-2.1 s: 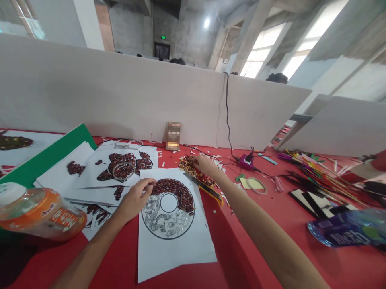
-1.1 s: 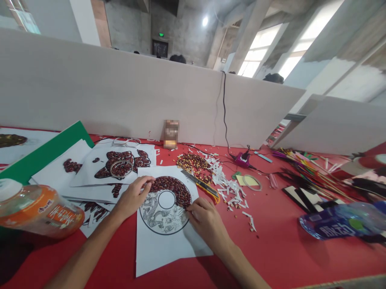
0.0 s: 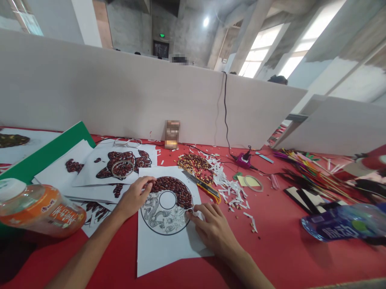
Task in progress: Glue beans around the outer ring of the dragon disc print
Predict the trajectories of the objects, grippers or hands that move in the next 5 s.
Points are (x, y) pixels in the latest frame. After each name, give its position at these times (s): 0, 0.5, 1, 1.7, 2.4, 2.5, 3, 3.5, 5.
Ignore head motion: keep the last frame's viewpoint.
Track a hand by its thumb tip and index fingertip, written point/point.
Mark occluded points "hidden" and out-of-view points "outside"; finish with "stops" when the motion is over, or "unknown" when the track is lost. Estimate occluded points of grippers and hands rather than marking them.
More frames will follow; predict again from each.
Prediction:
right hand: (199, 218)/(186, 213) (188, 210)/(188, 213) (191, 213)/(189, 215) (190, 210)/(189, 212) (196, 217)/(186, 210) (198, 216)/(187, 210) (190, 206)/(191, 209) (189, 208)/(190, 209) (196, 212)/(194, 214)

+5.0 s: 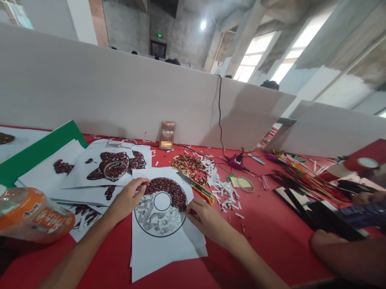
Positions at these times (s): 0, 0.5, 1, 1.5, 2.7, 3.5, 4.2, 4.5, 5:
dark red bean: hidden hidden hidden hidden (187, 191) (172, 205) (172, 203) hidden hidden
right hand: (189, 213)/(187, 216) (193, 212)/(188, 215) (191, 207)/(187, 207) (211, 188)/(208, 194) (188, 193)/(186, 193) (182, 209)/(171, 204) (183, 216)/(169, 203) (183, 212)/(170, 204) (153, 193)/(155, 174)

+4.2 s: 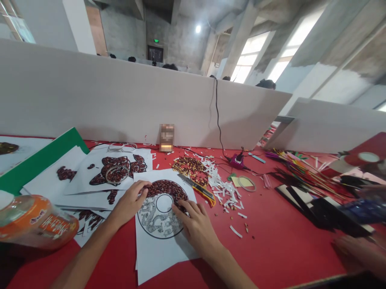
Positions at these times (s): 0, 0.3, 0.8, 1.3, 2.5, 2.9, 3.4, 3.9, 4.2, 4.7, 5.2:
dark red bean: hidden hidden hidden hidden (184, 204) (178, 209) (179, 210) (180, 209) (178, 210) (176, 211) hidden
left hand: (147, 189)/(152, 185) (147, 189)/(153, 185) (143, 186)/(147, 182) (146, 187)/(149, 182) (146, 187)/(150, 182) (148, 187)/(151, 182) (148, 187)/(151, 182) (148, 187)/(151, 182) (148, 187)/(151, 182) (148, 187)/(151, 182) (164, 204)/(171, 189)
right hand: (185, 218)/(171, 206) (185, 214)/(171, 207) (154, 196)/(156, 177) (195, 165)/(189, 165) (188, 205)/(185, 204) (182, 211)/(179, 209) (182, 212)/(180, 211) (183, 210)/(181, 210) (180, 211)/(179, 211) (189, 213)/(175, 214) (190, 211)/(177, 202)

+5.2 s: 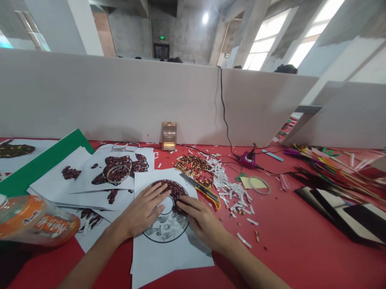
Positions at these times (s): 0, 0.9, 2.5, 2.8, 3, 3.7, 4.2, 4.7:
handful of dark red beans: hidden hidden (176, 170) (171, 179) (170, 179) (162, 177) (157, 176) (157, 176)
left hand: (162, 205)/(171, 190) (191, 161)/(190, 158) (173, 159)/(176, 159) (171, 171)/(171, 167) (171, 172)/(171, 167) (157, 169)/(158, 168) (151, 167)/(155, 169) (144, 177)/(149, 175)
right hand: (190, 214)/(176, 205) (185, 217)/(173, 210) (182, 160)/(181, 161) (171, 170)/(167, 173) (174, 165)/(169, 166) (190, 177)/(188, 178) (192, 184)/(190, 184) (193, 188)/(191, 187)

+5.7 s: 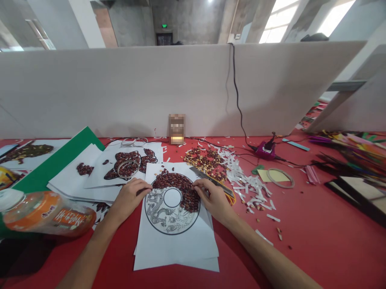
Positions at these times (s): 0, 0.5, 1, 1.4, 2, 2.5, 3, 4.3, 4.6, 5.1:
left hand: (151, 188)/(152, 190) (147, 193)/(151, 191) (151, 195)/(155, 190) (159, 173)/(164, 174) (166, 170)/(167, 173) (153, 187)/(153, 188) (155, 188)/(155, 190) (159, 192)/(166, 182) stops
right hand: (197, 187)/(193, 187) (196, 188)/(192, 189) (197, 189)/(192, 189) (196, 188)/(192, 189) (197, 189)/(192, 189) (196, 188)/(192, 188) (196, 189)/(192, 188) (181, 179)/(177, 180) (180, 173)/(179, 174) (182, 169)/(181, 170)

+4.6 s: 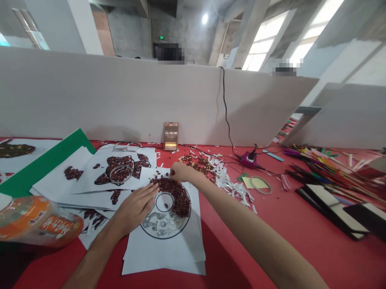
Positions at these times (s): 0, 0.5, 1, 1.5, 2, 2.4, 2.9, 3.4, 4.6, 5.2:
left hand: (154, 201)/(162, 189) (153, 199)/(161, 189) (153, 199)/(161, 188) (153, 199)/(161, 188) (153, 199)/(161, 189) (153, 199)/(160, 188) (152, 197)/(159, 188) (162, 207)/(170, 206) (150, 191)/(154, 191) (152, 192)/(152, 195)
right hand: (173, 179)/(172, 180) (175, 175)/(174, 176) (176, 174)/(173, 176) (175, 177)/(172, 179) (173, 178)/(170, 179) (181, 183)/(167, 181) (170, 173)/(169, 174) (180, 179)/(177, 178) (187, 201)/(183, 200) (187, 202)/(183, 201)

